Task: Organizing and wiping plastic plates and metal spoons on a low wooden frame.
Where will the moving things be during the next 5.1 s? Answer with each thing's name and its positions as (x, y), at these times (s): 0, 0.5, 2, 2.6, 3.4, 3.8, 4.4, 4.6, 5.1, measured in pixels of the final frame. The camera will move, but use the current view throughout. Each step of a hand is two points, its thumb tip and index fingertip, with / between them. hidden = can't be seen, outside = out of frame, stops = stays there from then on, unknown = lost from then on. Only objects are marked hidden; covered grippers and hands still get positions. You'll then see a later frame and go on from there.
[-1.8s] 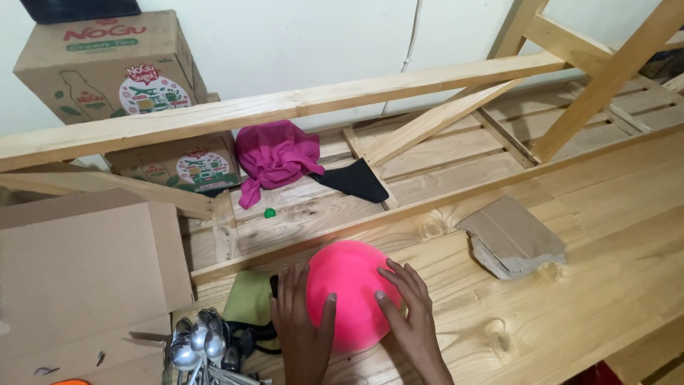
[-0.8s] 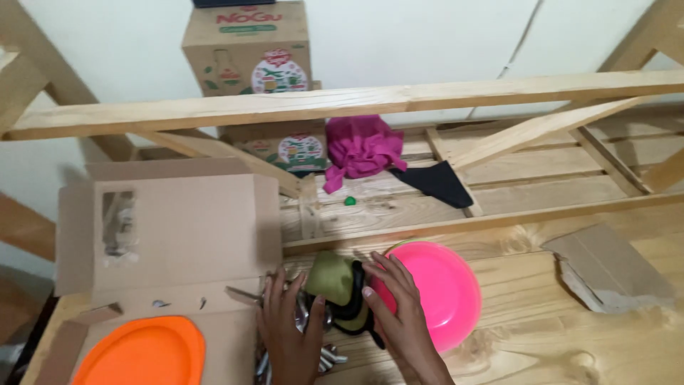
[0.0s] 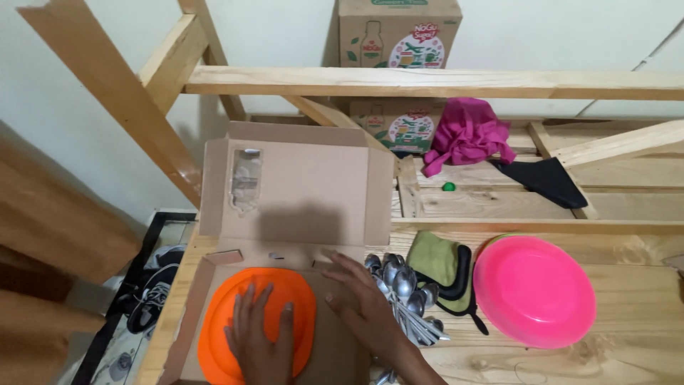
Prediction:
orange plastic plate: (258, 325) (251, 329) (273, 307) (340, 279) (537, 285) (534, 291) (542, 290) (543, 288) (551, 293)
left hand: (290, 308)/(268, 287) (261, 320)/(219, 307) (254, 318)/(226, 303) (306, 291)/(270, 274) (518, 277)/(498, 250) (524, 284)/(512, 261) (544, 289)/(533, 260) (534, 288)/(522, 259) (463, 287)/(449, 262)
right hand: (329, 301)/(325, 276) (292, 315)/(293, 287) (309, 305)/(312, 279) (380, 290)/(388, 249) (587, 303)/(599, 280) (586, 302)/(590, 282) (583, 292)/(600, 271) (583, 292)/(597, 267) (519, 283)/(527, 259)

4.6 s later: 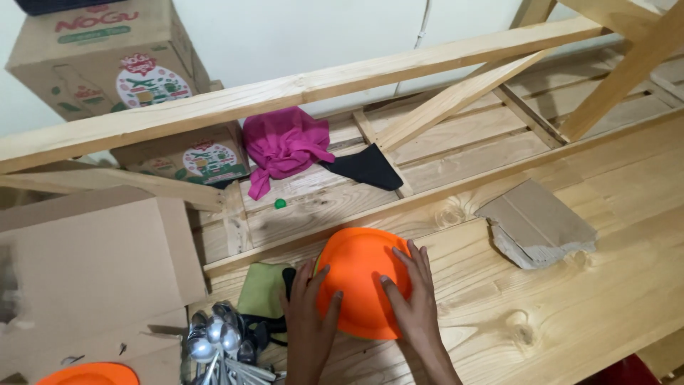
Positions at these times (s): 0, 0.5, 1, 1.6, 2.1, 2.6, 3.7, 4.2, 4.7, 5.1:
orange plastic plate: (91, 375) (91, 375) (91, 375) outside outside outside outside (257, 323) (358, 289) (369, 287)
left hand: (339, 297)/(324, 270) (264, 328)/(248, 303) outside/(121, 372) outside outside outside outside (202, 334)/(181, 312) (319, 289)/(302, 268) (338, 296)/(325, 271)
right hand: (386, 281)/(394, 251) (316, 303)/(321, 273) (164, 371)/(163, 337) outside outside outside outside/(125, 362) (294, 318)/(297, 285) (386, 286)/(385, 261) (386, 281)/(387, 261)

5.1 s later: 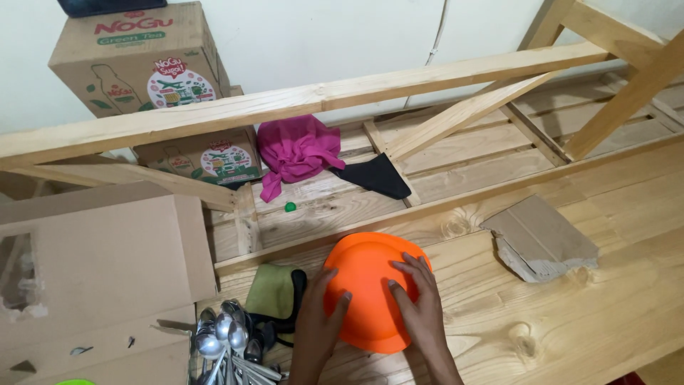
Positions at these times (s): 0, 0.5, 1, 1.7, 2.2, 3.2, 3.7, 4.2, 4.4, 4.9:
orange plastic plate: (375, 291) (387, 285) (401, 276) stops
small green plastic plate: (75, 383) (75, 383) (75, 383) (75, 383) outside outside (209, 337) (322, 301) (361, 289) (381, 285)
left hand: (346, 297)/(334, 272) (317, 305)/(307, 283) (238, 340)/(232, 319) outside outside outside (159, 382)/(143, 358) (293, 329)/(284, 306) (336, 313)/(328, 292) (363, 310)/(352, 286)
right hand: (393, 285)/(394, 265) (370, 287)/(370, 266) (288, 309)/(288, 290) outside outside outside/(105, 370) (231, 346)/(232, 322) (354, 318)/(354, 298) (393, 304)/(393, 283) (396, 300)/(399, 278)

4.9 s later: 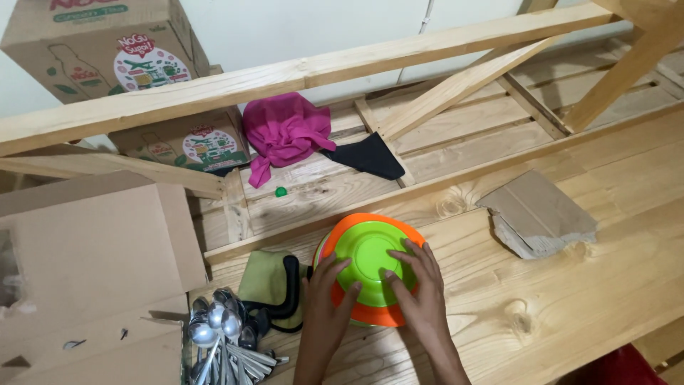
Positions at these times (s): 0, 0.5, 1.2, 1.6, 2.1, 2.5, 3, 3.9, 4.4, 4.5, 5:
green cloth with black trim: (271, 287) (271, 287) (271, 287) (267, 282) (262, 274) (263, 272) (269, 289) (297, 265) (293, 273) stops
left hand: (357, 287)/(346, 264) (313, 293)/(303, 275) (260, 279)/(244, 264) (254, 284)/(246, 263) (249, 279)/(244, 261) (252, 277)/(243, 265) (260, 288)/(234, 250) (229, 293)/(229, 279) (255, 324)/(260, 297) (266, 321)/(268, 302) (242, 280)/(246, 272)
right hand: (390, 276)/(393, 254) (356, 283)/(355, 263) (268, 282)/(264, 268) (256, 272)/(254, 259) (262, 277)/(259, 262) (252, 307)/(257, 243) (278, 286)/(268, 265) (292, 269)/(288, 241) (282, 263)/(292, 249) (281, 262)/(286, 257) (285, 259)/(291, 246)

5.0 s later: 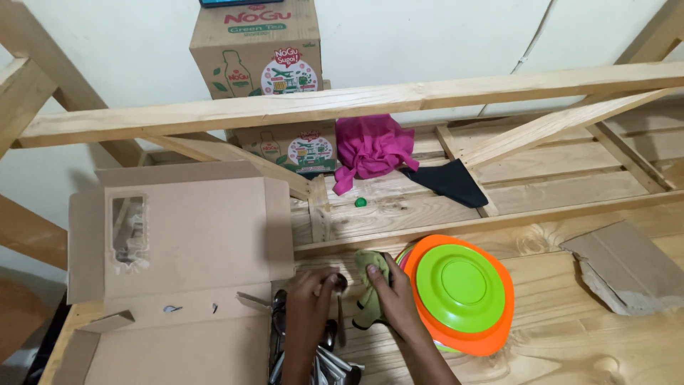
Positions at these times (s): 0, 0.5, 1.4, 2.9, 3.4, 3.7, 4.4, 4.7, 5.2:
green cloth with black trim: (370, 281) (353, 289) (347, 292) (343, 298) (355, 295) (340, 304) (358, 292) (322, 322) (322, 332)
metal spoon: (340, 299) (333, 296) (341, 270) (342, 277) (341, 307) (340, 281) (341, 305) (326, 287) (311, 293)
left hand: (332, 278)/(335, 272) (328, 281)/(335, 274) (339, 323)/(336, 268) (341, 321)/(335, 275) (344, 330)/(346, 272) (335, 324)/(333, 269) (343, 326)/(341, 268) (284, 293)/(322, 265) (270, 304)/(310, 265)
right hand: (371, 266)/(373, 255) (357, 294)/(351, 272) (348, 286)/(353, 273) (341, 294)/(350, 288) (354, 278)/(363, 275) (335, 302)/(347, 293) (356, 277)/(366, 271) (311, 327)/(319, 311) (307, 334)/(317, 313)

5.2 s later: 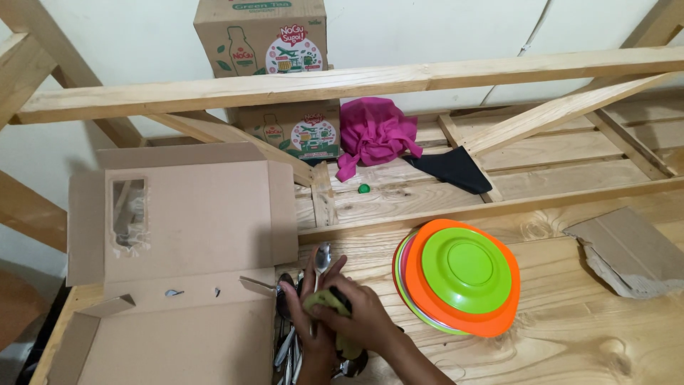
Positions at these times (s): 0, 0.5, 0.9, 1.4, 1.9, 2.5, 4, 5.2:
green cloth with black trim: (331, 310) (343, 292) (334, 317) (350, 285) (360, 279) (348, 288) (343, 305) (389, 268)
metal spoon: (318, 275) (327, 272) (315, 270) (338, 263) (343, 278) (338, 273) (323, 277) (365, 295)
left hand: (278, 285)/(316, 249) (313, 289)/(323, 251) (279, 282)/(313, 249) (339, 301)/(336, 253) (344, 294)/(342, 254) (321, 283)/(339, 254) (312, 273)/(321, 256) (367, 308)/(374, 276)
right hand: (315, 314)/(325, 294) (331, 293)/(333, 274) (320, 324)/(320, 307) (339, 278)/(347, 264) (353, 272)/(359, 263) (338, 283)/(347, 266) (335, 319)/(334, 295) (383, 244)/(388, 242)

